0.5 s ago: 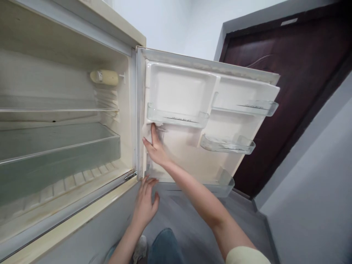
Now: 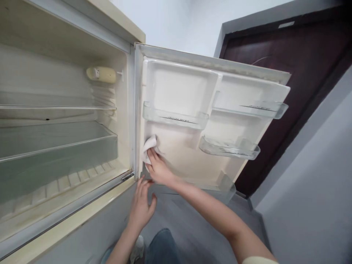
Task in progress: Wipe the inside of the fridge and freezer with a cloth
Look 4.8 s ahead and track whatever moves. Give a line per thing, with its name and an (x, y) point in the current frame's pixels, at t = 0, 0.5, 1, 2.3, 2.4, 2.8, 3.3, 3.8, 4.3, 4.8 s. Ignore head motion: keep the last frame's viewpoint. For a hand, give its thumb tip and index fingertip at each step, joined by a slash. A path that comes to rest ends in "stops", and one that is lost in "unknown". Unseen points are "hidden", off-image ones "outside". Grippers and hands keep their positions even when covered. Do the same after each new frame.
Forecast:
white cloth: (150, 147) (153, 157) (161, 132) (175, 160) (180, 172) (196, 157) (211, 157) (216, 167) (199, 166) (190, 161)
right hand: (147, 163)/(146, 147) (160, 164)/(150, 161) (175, 144)/(163, 135) (189, 167)/(176, 162) (190, 175)/(177, 175) (205, 164)/(197, 155) (223, 161)/(215, 155) (225, 172)/(215, 167) (208, 172)/(193, 166) (197, 171)/(185, 162)

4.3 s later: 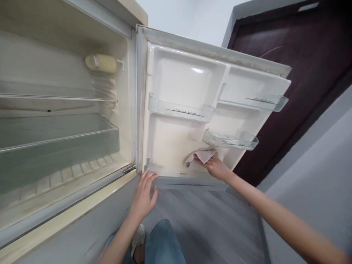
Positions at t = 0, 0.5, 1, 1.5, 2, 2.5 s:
white cloth: (199, 158) (190, 153) (211, 153) (188, 163) (161, 162) (189, 171)
right hand: (208, 163)/(193, 157) (197, 163)/(186, 154) (221, 159)/(208, 152) (193, 169)/(183, 167) (164, 170)/(154, 168) (198, 176)/(190, 173)

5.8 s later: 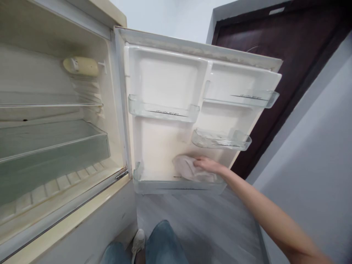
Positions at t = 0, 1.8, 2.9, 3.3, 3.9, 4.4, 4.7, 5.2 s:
white cloth: (191, 168) (218, 173) (159, 177) (179, 162) (235, 187) (225, 193) (200, 193) (190, 188)
right hand: (195, 163)/(192, 166) (216, 175)/(216, 178) (157, 176)/(157, 180) (197, 160)/(189, 159) (239, 195)/(240, 184) (211, 195)/(220, 189) (182, 199)/(180, 195) (180, 195)/(179, 192)

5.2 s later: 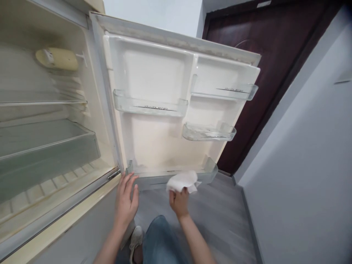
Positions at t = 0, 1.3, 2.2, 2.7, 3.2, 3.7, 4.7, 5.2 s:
white cloth: (183, 182) (152, 187) (215, 172) (186, 186) (170, 189) (154, 191) (244, 154) (256, 53)
left hand: (136, 187)/(138, 177) (146, 184)/(149, 178) (148, 182)/(150, 178) (147, 182)/(151, 178) (145, 184)/(150, 178) stops
right hand: (174, 189)/(173, 186) (137, 196)/(131, 194) (220, 170)/(213, 164) (192, 176)/(179, 169) unknown

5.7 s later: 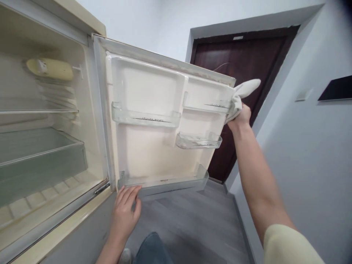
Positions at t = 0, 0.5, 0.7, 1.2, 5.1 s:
white cloth: (239, 100) (222, 144) (214, 163) (198, 207) (104, 165)
left hand: (137, 198)/(142, 188) (137, 197)/(143, 188) (138, 196)/(143, 187) (136, 197)/(141, 188) (112, 176)/(116, 173)
right hand: (237, 102)/(234, 98) (220, 144)/(216, 140) (210, 163)/(209, 160) (200, 203)/(200, 202) (203, 164)/(198, 164)

